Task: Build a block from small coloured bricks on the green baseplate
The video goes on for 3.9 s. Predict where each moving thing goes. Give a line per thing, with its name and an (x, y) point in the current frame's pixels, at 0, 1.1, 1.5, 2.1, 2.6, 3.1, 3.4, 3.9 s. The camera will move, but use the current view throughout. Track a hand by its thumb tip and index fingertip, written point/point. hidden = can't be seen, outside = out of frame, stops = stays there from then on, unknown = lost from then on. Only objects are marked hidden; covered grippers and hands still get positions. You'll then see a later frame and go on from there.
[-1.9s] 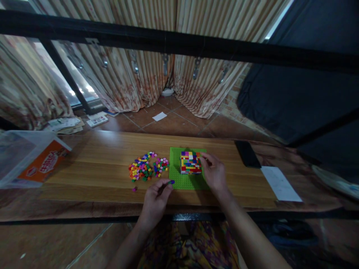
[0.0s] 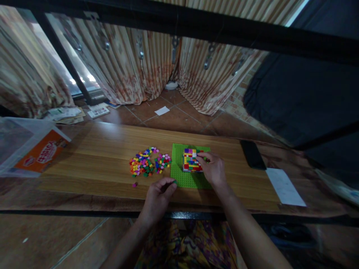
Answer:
small blue brick: (196, 156) (198, 155) (202, 151) (198, 152) hidden hidden hidden hidden
left hand: (178, 184)/(178, 187) (179, 185)/(178, 187) (174, 187)/(174, 189) (176, 186)/(175, 187) (129, 181)/(130, 179) (135, 187)/(136, 184) (146, 180)/(147, 177) (130, 166)/(131, 162)
right hand: (198, 156)/(196, 157) (196, 154)/(200, 154) (201, 150)/(204, 152) (198, 151)/(199, 151) (200, 157)/(198, 157) (157, 164)/(153, 165) (155, 156)/(151, 157) (145, 151)/(142, 152)

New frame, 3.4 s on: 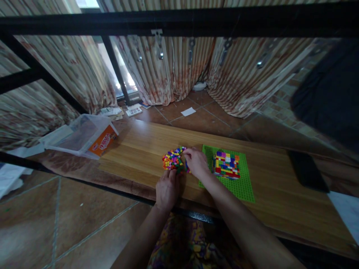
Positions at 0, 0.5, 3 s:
left hand: (176, 175)/(177, 173) (164, 161)/(165, 157) unknown
right hand: (186, 154)/(182, 155) (176, 148)/(173, 149) (234, 158)/(236, 161)

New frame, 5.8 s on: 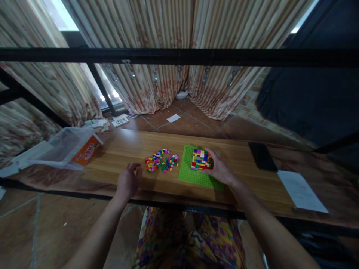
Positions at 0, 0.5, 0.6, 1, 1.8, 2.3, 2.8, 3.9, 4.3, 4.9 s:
left hand: (141, 168)/(141, 167) (143, 156)/(145, 153) stops
right hand: (201, 170)/(203, 148) (204, 170)/(204, 148) (205, 171)/(204, 148) (173, 170)/(170, 167) (164, 167)/(161, 166) (160, 166)/(159, 165) (161, 165)/(159, 165) (169, 166)/(167, 167) (201, 154)/(198, 154) (200, 154)/(198, 156)

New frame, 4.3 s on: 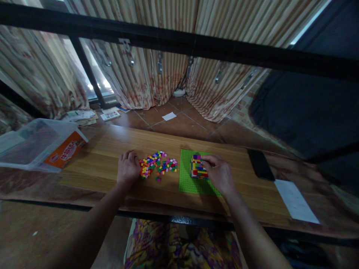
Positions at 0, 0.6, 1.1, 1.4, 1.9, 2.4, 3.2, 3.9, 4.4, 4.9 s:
right hand: (203, 161)/(199, 160) (202, 160)/(198, 162) (199, 166)/(197, 160) (199, 166)/(197, 159) (203, 166)/(201, 160) (201, 166)/(199, 160) (167, 170)/(163, 170) (153, 169)/(152, 166) (153, 168)/(153, 170) (153, 170)/(152, 170)

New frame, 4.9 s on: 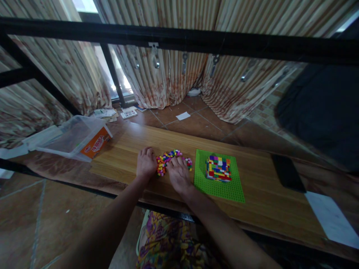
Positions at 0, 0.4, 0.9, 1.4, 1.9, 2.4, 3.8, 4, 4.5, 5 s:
right hand: (168, 166)/(167, 167) (196, 165)/(194, 169) (215, 161)/(213, 164) (214, 160)/(214, 157) (213, 161)/(213, 157) (214, 160)/(213, 157) (214, 161)/(212, 158) (215, 157)/(213, 154) (182, 167)/(176, 166) (176, 166)/(175, 166)

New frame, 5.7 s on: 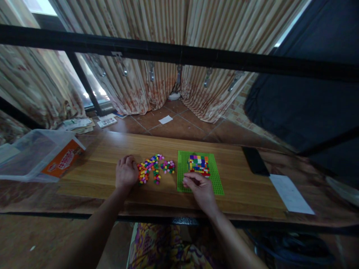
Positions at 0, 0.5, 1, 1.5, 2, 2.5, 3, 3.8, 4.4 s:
right hand: (185, 178)/(183, 177) (212, 162)/(209, 160) (207, 162)/(207, 158) (207, 160)/(209, 159) (206, 158)/(204, 156) (207, 159)/(205, 156) (208, 154)/(205, 154) (157, 162)/(153, 163) (162, 168)/(159, 165)

